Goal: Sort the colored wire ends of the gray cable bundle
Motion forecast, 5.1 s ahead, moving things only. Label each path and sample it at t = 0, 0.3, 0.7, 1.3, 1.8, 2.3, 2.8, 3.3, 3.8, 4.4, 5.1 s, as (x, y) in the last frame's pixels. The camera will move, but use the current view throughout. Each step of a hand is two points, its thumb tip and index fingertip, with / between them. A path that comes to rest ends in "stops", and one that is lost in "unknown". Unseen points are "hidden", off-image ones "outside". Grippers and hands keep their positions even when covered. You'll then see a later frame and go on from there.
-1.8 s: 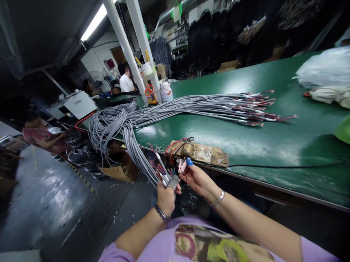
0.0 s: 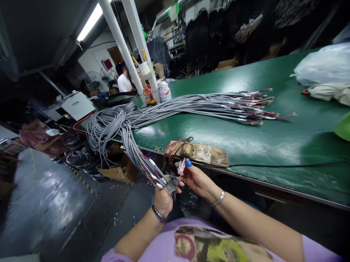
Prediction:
gray cable bundle: (142, 161) (140, 164) (139, 162) (140, 160) (141, 166) (141, 165) (142, 165) (138, 167) (145, 183) (134, 170) (139, 169)
left hand: (176, 180)/(177, 181) (169, 184)/(171, 183) (173, 179)/(176, 180) (174, 179)/(177, 180) (173, 185)/(173, 188) (175, 186)/(175, 193) (176, 186)/(174, 194) (177, 187)/(181, 189) (193, 218)/(191, 215) (148, 192)/(153, 192) (175, 188)/(180, 188)
right hand: (185, 160)/(180, 168) (186, 163)/(181, 170) (185, 162)/(181, 171) (188, 160)/(180, 168) (180, 183)/(176, 182) (178, 186)/(178, 188) (181, 179)/(184, 182) (193, 181)/(193, 185) (203, 219)/(195, 212) (190, 206)/(188, 207) (178, 217)/(179, 220)

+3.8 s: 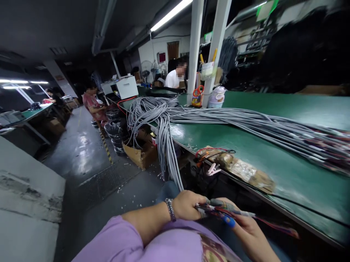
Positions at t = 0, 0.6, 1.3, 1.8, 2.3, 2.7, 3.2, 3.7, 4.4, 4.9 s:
gray cable bundle: (173, 166) (169, 151) (173, 152) (174, 153) (174, 153) (174, 153) (174, 151) stops
left hand: (209, 214)/(208, 211) (175, 172)/(178, 176) (203, 182)/(205, 185) (205, 191)/(200, 199) (204, 192)/(199, 200) (203, 184)/(201, 194) (208, 186)/(201, 194) (206, 180)/(200, 187) (208, 186)/(201, 194) (207, 183)/(199, 189)
right hand: (224, 218)/(214, 210) (213, 202)/(208, 204) (196, 205)/(193, 209) (206, 186)/(204, 190) (204, 186)/(203, 192) (208, 183)/(207, 191) (208, 180)/(208, 188) (211, 182)/(209, 188) (207, 180)/(206, 186) (217, 178)/(215, 185)

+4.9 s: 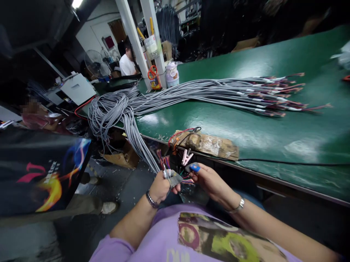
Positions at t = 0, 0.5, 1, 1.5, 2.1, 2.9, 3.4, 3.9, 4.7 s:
gray cable bundle: (144, 152) (150, 164) (148, 164) (143, 153) (141, 150) (140, 148) (141, 148) (140, 147) (141, 150)
left hand: (184, 176)/(179, 184) (195, 197)/(194, 192) (196, 197)/(195, 192) (178, 187)/(175, 195) (172, 184)/(170, 190) (165, 184)/(166, 186) (168, 181)/(169, 184) (165, 182)/(165, 185) (165, 183)/(165, 184)
right hand: (191, 166)/(192, 172) (202, 167)/(204, 171) (201, 169)/(203, 172) (211, 185)/(213, 193) (252, 178)/(242, 180) unknown

